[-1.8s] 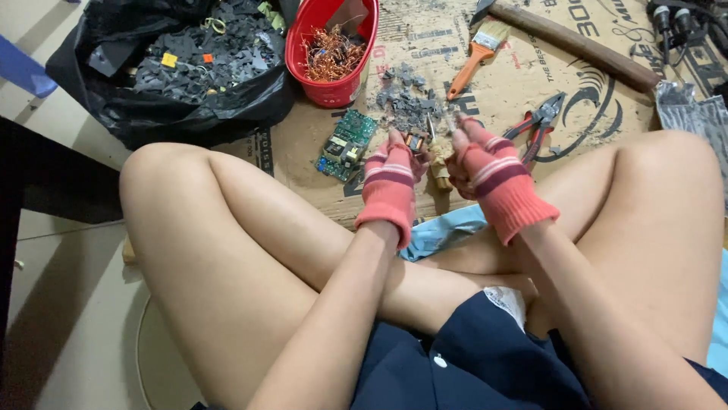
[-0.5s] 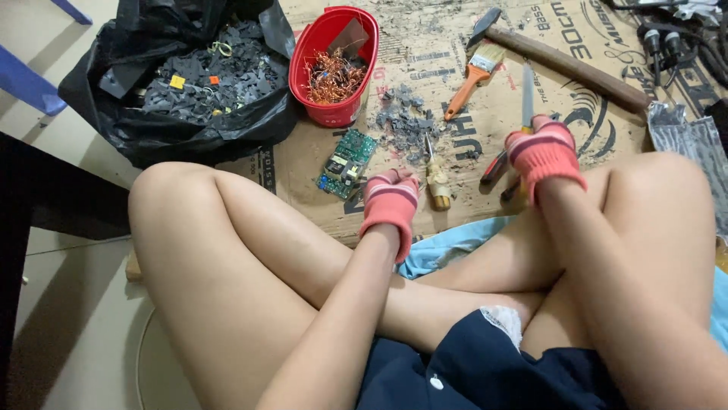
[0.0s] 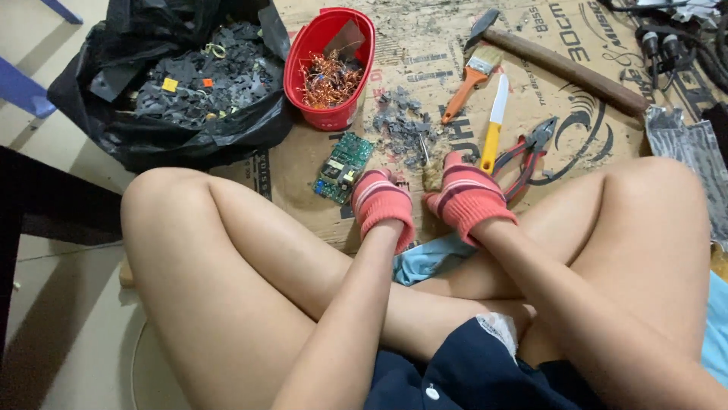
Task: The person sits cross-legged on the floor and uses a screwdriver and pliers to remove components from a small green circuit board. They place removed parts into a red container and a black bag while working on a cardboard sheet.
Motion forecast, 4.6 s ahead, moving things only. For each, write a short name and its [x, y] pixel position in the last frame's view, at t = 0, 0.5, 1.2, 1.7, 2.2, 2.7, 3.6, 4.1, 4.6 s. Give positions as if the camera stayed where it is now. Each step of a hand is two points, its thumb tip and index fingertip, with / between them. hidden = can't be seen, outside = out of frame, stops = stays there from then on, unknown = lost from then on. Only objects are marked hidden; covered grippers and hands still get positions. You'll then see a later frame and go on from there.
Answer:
wooden-handled hammer: [557, 65] [557, 65] [557, 65] [557, 65] [557, 65] [557, 65] [530, 50] [520, 136] [591, 89]
screwdriver with wrapped handle: [430, 171] [438, 195] [430, 179] [410, 186] hidden hidden [388, 166] [430, 148] [433, 121]
left hand: [411, 185]/[406, 175] [409, 194]/[401, 181] [408, 203]/[397, 184] [403, 211]/[390, 188] [382, 163]/[398, 161] [430, 153]/[429, 155] [403, 148]/[402, 173] [442, 145]/[446, 145] [448, 121]/[449, 124]
right hand: [432, 198]/[451, 176] [442, 194]/[435, 183] [431, 182]/[428, 172] [412, 186]/[413, 192] [406, 192]/[413, 192] [380, 149]/[394, 115] [550, 75]/[565, 80] [532, 201]/[526, 132] [567, 179]/[558, 102]

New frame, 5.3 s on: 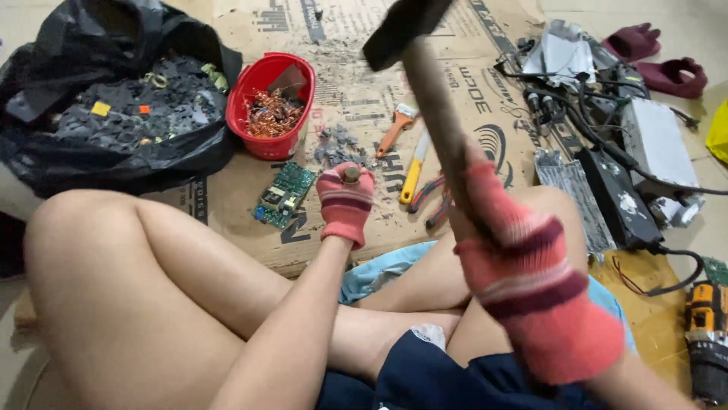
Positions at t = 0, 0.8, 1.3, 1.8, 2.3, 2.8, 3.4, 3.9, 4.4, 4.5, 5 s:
wooden-handled hammer: [446, 142] [408, 222] [459, 181] [489, 161] [496, 176] stops
screwdriver with wrapped handle: [350, 174] [313, 185] [288, 192] [265, 200] [266, 199] [319, 160] [371, 197] [373, 216] stops
small copper-wound transformer: hidden hidden [326, 126] [326, 126] [298, 122] [338, 137] [392, 198] [336, 213] [348, 225] stops
left hand: [364, 175]/[366, 173] [365, 180]/[364, 188] [303, 181]/[307, 195] [283, 177]/[287, 188] [284, 177]/[289, 198] [332, 173]/[299, 150] [366, 192]/[365, 186] [327, 199]/[320, 205] [345, 210]/[342, 215] [347, 211]/[344, 216] [351, 221]/[348, 220]
right hand: [458, 223]/[445, 173] [429, 237]/[415, 229] [484, 248]/[469, 190] [496, 182]/[498, 166] [322, 134]/[301, 117] [366, 141]/[362, 138] [392, 183]/[387, 175] [358, 201]/[361, 176] [350, 214]/[351, 220] [351, 214]/[352, 220] [356, 216]/[353, 221]

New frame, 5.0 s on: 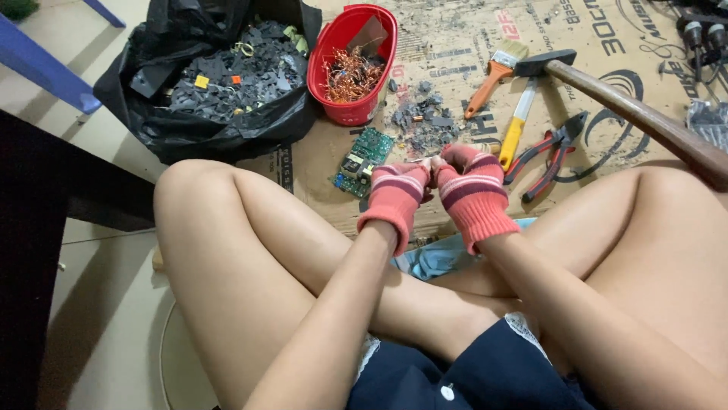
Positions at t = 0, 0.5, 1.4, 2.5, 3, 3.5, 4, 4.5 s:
small copper-wound transformer: [432, 169] [430, 165] [410, 164] hidden hidden hidden hidden [443, 163]
left hand: [431, 165]/[429, 165] [434, 141]/[428, 149] [402, 154]/[404, 152] [402, 167]/[401, 163] [404, 167]/[405, 167] [403, 164]/[407, 167] [407, 160]/[398, 156] [433, 159]/[434, 162]
right hand: [438, 159]/[434, 165] [430, 145]/[427, 155] [476, 125]/[504, 102] [463, 250]/[479, 241] [448, 252]/[462, 250] [473, 227]/[450, 208] [422, 241]/[420, 229] [440, 157]/[439, 154]

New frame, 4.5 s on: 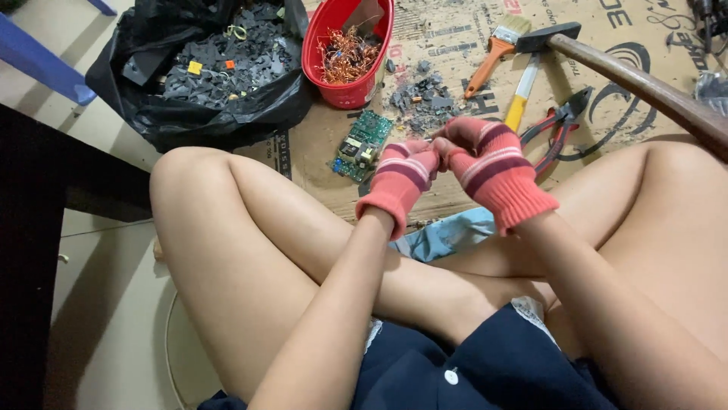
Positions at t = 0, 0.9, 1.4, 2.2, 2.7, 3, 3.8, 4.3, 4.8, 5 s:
small copper-wound transformer: [437, 148] [437, 150] [434, 149] [443, 158] [448, 148] [444, 157] [453, 175] [459, 174] [444, 174] [463, 177]
left hand: [431, 145]/[433, 149] [434, 155]/[438, 158] [429, 157]/[434, 158] [442, 170]/[435, 163] [439, 165]/[443, 164] [436, 173]/[438, 172] [442, 181]/[451, 177] [448, 185]/[462, 176] stops
right hand: [435, 142]/[435, 139] [453, 149]/[457, 150] [449, 150]/[452, 154] [454, 161]/[448, 169] [460, 141]/[464, 145] [458, 169]/[448, 173] [463, 169]/[464, 167] [464, 154]/[465, 155] [464, 164]/[464, 162] [478, 150]/[478, 151]

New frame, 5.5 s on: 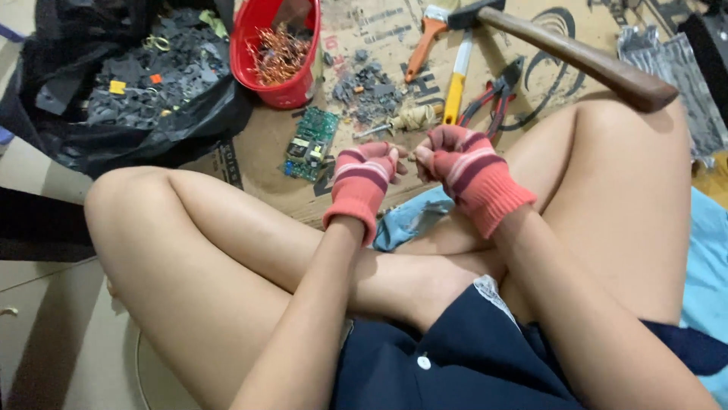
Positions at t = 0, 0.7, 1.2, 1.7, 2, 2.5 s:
small copper-wound transformer: [407, 158] [417, 152] [383, 166] hidden hidden hidden
left hand: [394, 157]/[396, 152] [414, 157]/[413, 164] [365, 151]/[362, 164] [361, 143]/[355, 155] [345, 123]/[353, 132] [388, 131]/[400, 152]
right hand: [419, 153]/[422, 159] [427, 139]/[425, 144] [398, 170]/[394, 164] [443, 116]/[446, 121] [416, 154]/[414, 150] [426, 116]/[428, 121]

